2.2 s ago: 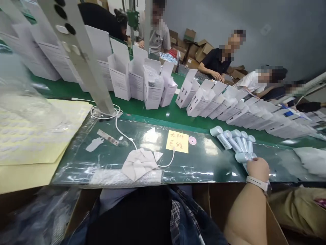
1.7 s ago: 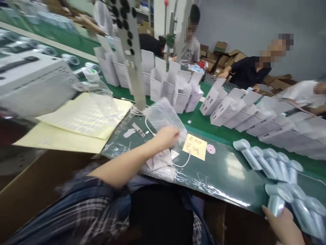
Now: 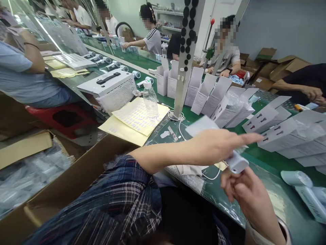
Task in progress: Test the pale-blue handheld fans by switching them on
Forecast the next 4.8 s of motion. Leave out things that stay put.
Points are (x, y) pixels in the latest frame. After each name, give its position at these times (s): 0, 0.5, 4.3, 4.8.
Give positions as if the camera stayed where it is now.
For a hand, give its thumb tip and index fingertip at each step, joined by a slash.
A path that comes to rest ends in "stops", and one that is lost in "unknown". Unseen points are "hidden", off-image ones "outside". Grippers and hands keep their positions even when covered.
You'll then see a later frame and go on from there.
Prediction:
pale-blue handheld fan: (236, 162) (211, 126) hidden hidden
pale-blue handheld fan: (303, 189) (303, 189) hidden (287, 185)
clear bubble-wrap bag: (202, 127) (191, 127) hidden hidden
left hand: (230, 144)/(256, 138) (209, 147)/(221, 148) unknown

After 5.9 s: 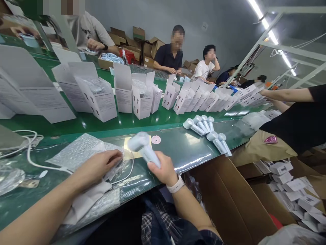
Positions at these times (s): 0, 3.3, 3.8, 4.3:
white wiping cloth: (87, 200) (87, 200) (87, 200) outside
left hand: (123, 158)/(121, 161) (102, 223)/(111, 210) (50, 242)/(64, 227) outside

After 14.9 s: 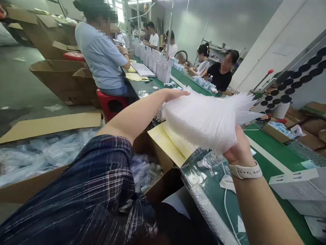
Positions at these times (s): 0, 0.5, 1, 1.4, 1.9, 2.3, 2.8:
stack of bubble-wrap bags: (204, 120) (188, 129) (190, 121) stops
thin metal blade: hidden hidden hidden (191, 159) (196, 153) (198, 152) (215, 165)
left hand: (189, 95)/(182, 102) (189, 110)/(183, 103) (204, 146)/(203, 147) (200, 141)/(201, 143) (203, 145)/(203, 145) (201, 144)/(199, 144) (201, 142)/(198, 144)

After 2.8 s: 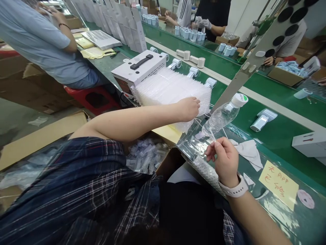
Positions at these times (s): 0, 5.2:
clear plastic water bottle: (223, 116) (216, 108)
left hand: (193, 114)/(191, 117) (216, 116)/(204, 91)
right hand: (210, 139)/(210, 147) (258, 126)/(263, 126)

